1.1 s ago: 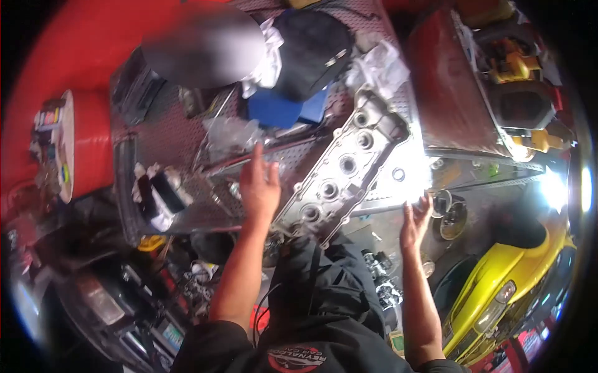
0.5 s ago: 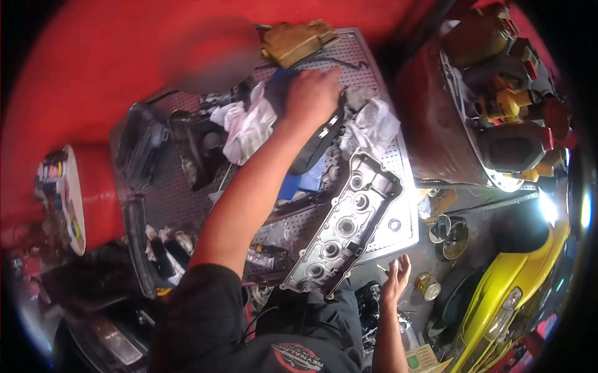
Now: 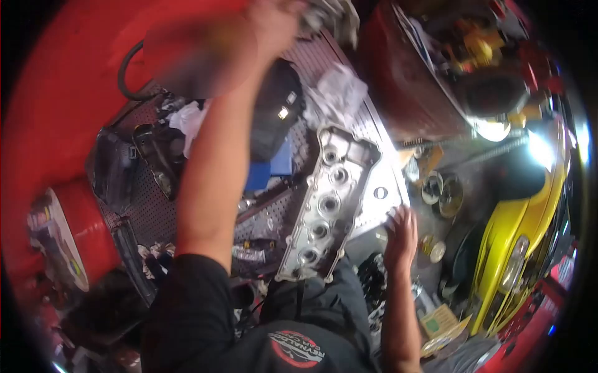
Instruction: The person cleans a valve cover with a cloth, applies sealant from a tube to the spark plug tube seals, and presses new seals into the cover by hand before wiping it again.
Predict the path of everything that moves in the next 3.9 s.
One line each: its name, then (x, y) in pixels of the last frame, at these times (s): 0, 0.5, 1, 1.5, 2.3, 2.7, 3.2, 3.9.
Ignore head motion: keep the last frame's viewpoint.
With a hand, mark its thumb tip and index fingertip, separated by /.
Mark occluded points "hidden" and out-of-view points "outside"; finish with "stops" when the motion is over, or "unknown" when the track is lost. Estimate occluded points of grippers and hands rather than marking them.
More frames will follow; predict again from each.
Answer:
off-white wiping cloth: (329, 18) (224, 271) (325, 273) (342, 250) (317, 192) (312, 195) (335, 221) hidden
left hand: (296, 7)/(288, 4) (265, 301)/(255, 286) (330, 290)/(326, 280) (350, 267)/(346, 257) (319, 211)/(332, 196) (316, 212)/(316, 196) (336, 233)/(332, 228) (300, 227)/(279, 215)
right hand: (401, 220)/(399, 206) (245, 281)/(243, 260) (326, 275)/(304, 278) (351, 284)/(332, 265) (340, 229)/(361, 212) (335, 229)/(356, 211) (340, 231)/(361, 211) (327, 214)/(313, 206)

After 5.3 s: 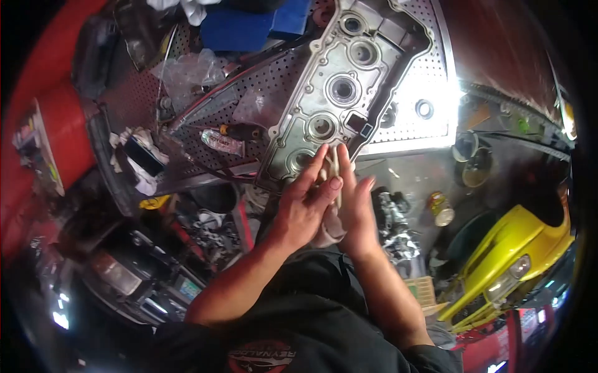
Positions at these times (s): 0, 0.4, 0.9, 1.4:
off-white wiping cloth: (331, 196) (345, 116) (351, 106) (366, 102)
left hand: (337, 182)/(325, 153) (349, 102)/(345, 85) (350, 110)/(367, 93) (367, 97)/(379, 82)
right hand: (373, 173)/(334, 151) (339, 191)/(375, 165) (337, 168)/(355, 151) (340, 167)/(355, 152)

